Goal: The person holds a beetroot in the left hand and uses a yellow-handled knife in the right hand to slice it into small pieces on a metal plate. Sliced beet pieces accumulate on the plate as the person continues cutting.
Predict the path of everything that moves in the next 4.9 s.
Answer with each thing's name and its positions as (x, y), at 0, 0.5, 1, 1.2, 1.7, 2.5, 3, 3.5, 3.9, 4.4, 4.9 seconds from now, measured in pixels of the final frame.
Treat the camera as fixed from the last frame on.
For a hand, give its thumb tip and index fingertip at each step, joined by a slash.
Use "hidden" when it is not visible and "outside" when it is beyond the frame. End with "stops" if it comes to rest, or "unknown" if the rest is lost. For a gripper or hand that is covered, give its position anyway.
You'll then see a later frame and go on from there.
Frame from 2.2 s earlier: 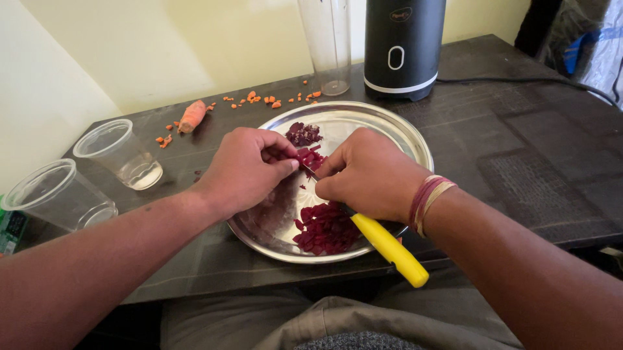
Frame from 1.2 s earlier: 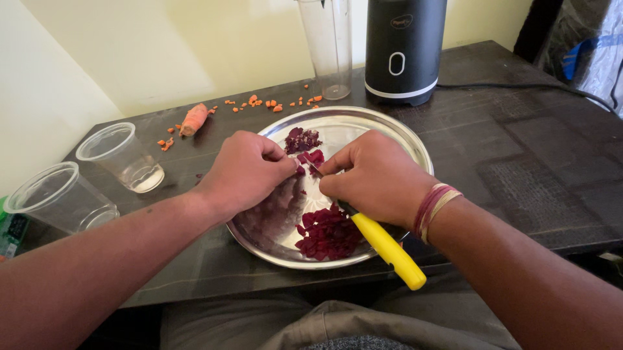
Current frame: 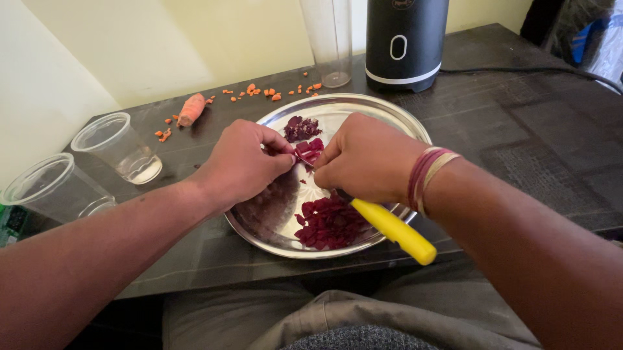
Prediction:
yellow-handled knife: (360, 204) (368, 217) (379, 177) (388, 169) (387, 176) (368, 205) (373, 207) (389, 168) (386, 159) (379, 162) (389, 150)
bunch of small red beetroot pieces: (307, 152) (305, 155) (306, 160) (310, 160) (311, 158) (307, 156) (307, 161) (311, 154) (312, 151) (307, 171) (308, 172)
left hand: (290, 160)/(289, 161) (283, 171)/(298, 147) (307, 174)/(310, 163) (304, 168)/(307, 158) (295, 160)/(296, 153) (296, 163)/(296, 160) (289, 161)/(293, 159) (288, 159)/(294, 147) (286, 165)/(300, 149) (282, 154)/(291, 145) (279, 163)/(295, 128)
right hand: (317, 178)/(321, 179) (322, 190)/(320, 175) (342, 164)/(324, 170) (347, 161)/(334, 165) (357, 159)/(339, 161) (339, 171)/(333, 185) (340, 182)/(340, 198) (354, 154)/(340, 151) (369, 142)/(347, 149) (346, 154)/(331, 160) (368, 134)/(347, 139)

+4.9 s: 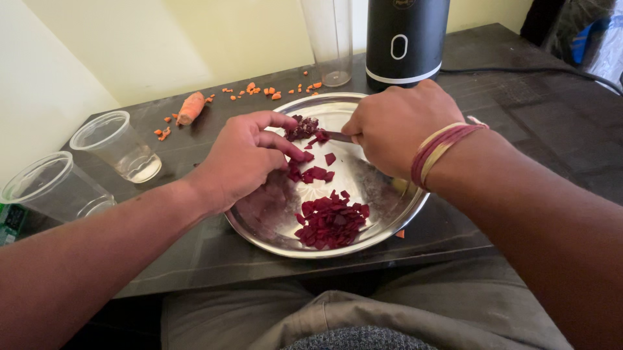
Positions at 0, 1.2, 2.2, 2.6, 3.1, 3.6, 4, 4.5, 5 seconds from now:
yellow-handled knife: (391, 148) (377, 173) (405, 143) (388, 166) (371, 166) (356, 169) (354, 176) (413, 153) (387, 184)
bunch of small red beetroot pieces: (310, 170) (298, 181) (298, 186) (300, 186) (295, 202) (291, 203) (288, 226) stops
left hand: (281, 160)/(296, 126) (273, 138)/(286, 124) (283, 155)/(293, 141) (259, 159)/(271, 146) (256, 163)/(269, 150) (252, 158)/(264, 152) (252, 160)/(263, 153) (251, 161)/(262, 152) (253, 148)/(259, 141)
right hand: (371, 132)/(349, 137) (343, 171)/(314, 174) (377, 135)/(363, 142) (361, 161)/(344, 164) (343, 166)/(328, 166) (329, 172)/(297, 180) (339, 192)/(306, 208) (400, 149)/(374, 154) (367, 180)/(343, 179)

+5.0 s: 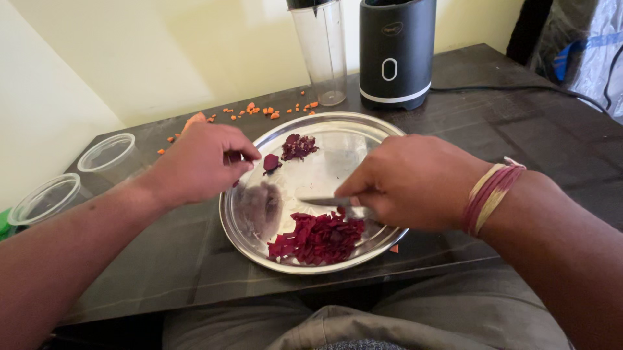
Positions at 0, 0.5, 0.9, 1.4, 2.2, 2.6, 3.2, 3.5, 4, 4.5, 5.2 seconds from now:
yellow-handled knife: (380, 203) (377, 191) (376, 192) (373, 198) (370, 216) (371, 220) (358, 216) (365, 218) (365, 224) (363, 223) (358, 224)
dark beetroot slice: (272, 163) (271, 165) (261, 169) (277, 158) (302, 178) stops
left hand: (251, 168)/(256, 161) (265, 183)/(276, 158) (260, 176)/(273, 160) (285, 166)/(280, 152) (298, 185)/(304, 174) (301, 185)/(306, 173) (299, 188)/(303, 174) stops
right hand: (360, 199)/(337, 198) (355, 184)/(340, 178) (354, 185)/(342, 183) (340, 168)/(341, 176) (333, 188)/(328, 177) (331, 190)/(324, 181) (338, 191)/(348, 197) (335, 191)/(327, 180) (325, 194)/(317, 181) (330, 193)/(321, 184) (334, 196)/(339, 202)

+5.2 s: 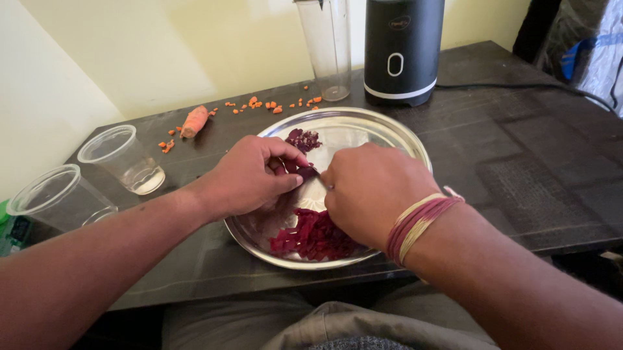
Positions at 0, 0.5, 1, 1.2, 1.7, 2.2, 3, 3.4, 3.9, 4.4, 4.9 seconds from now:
yellow-handled knife: (362, 219) (367, 224) (364, 224) (360, 222) (358, 229) (368, 222) (358, 231) (366, 223) (361, 226) (359, 225) (366, 230)
right hand: (338, 190)/(343, 197) (334, 191)/(330, 185) (332, 188)/(324, 177) (330, 187)/(325, 185) (325, 189)/(324, 191) (328, 188)/(327, 178) (324, 193)/(327, 188) (335, 189)/(335, 181) (325, 189)/(323, 177) (326, 188)/(324, 176) (334, 194)/(338, 194)

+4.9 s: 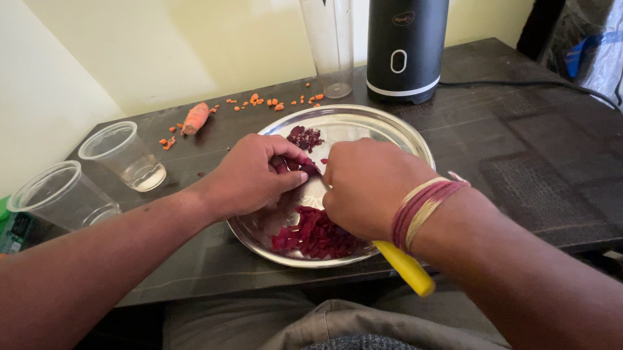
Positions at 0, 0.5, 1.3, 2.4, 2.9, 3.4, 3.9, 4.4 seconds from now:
yellow-handled knife: (368, 228) (369, 220) (365, 224) (366, 226) (368, 224) (380, 222) (366, 224) (359, 230)
right hand: (336, 193)/(340, 192) (334, 183)/(333, 174) (329, 186)/(327, 181) (330, 190)/(336, 200) (339, 190)/(339, 198) (346, 188)/(340, 180) (329, 185)/(326, 178) (327, 189)/(334, 195)

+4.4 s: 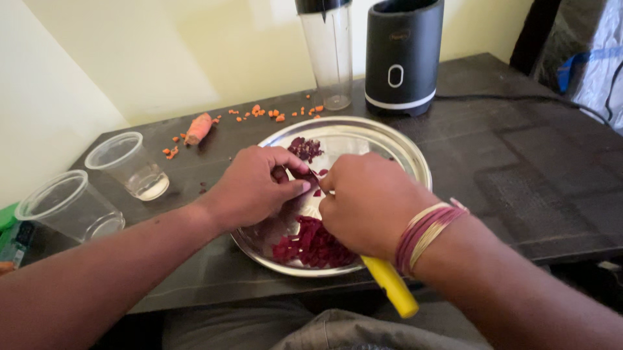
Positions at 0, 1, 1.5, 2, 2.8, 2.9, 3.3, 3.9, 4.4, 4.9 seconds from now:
yellow-handled knife: (358, 240) (367, 232) (360, 241) (354, 239) (358, 241) (360, 238) (366, 235) (364, 235) (365, 236) (378, 239)
right hand: (327, 200)/(334, 205) (333, 196)/(331, 190) (333, 201)/(340, 208) (319, 194)/(332, 199) (333, 199)/(328, 195) (334, 199)/(331, 195) (338, 198)/(336, 198) (328, 197)/(328, 188) (332, 198)/(334, 204) (342, 205)/(334, 202)

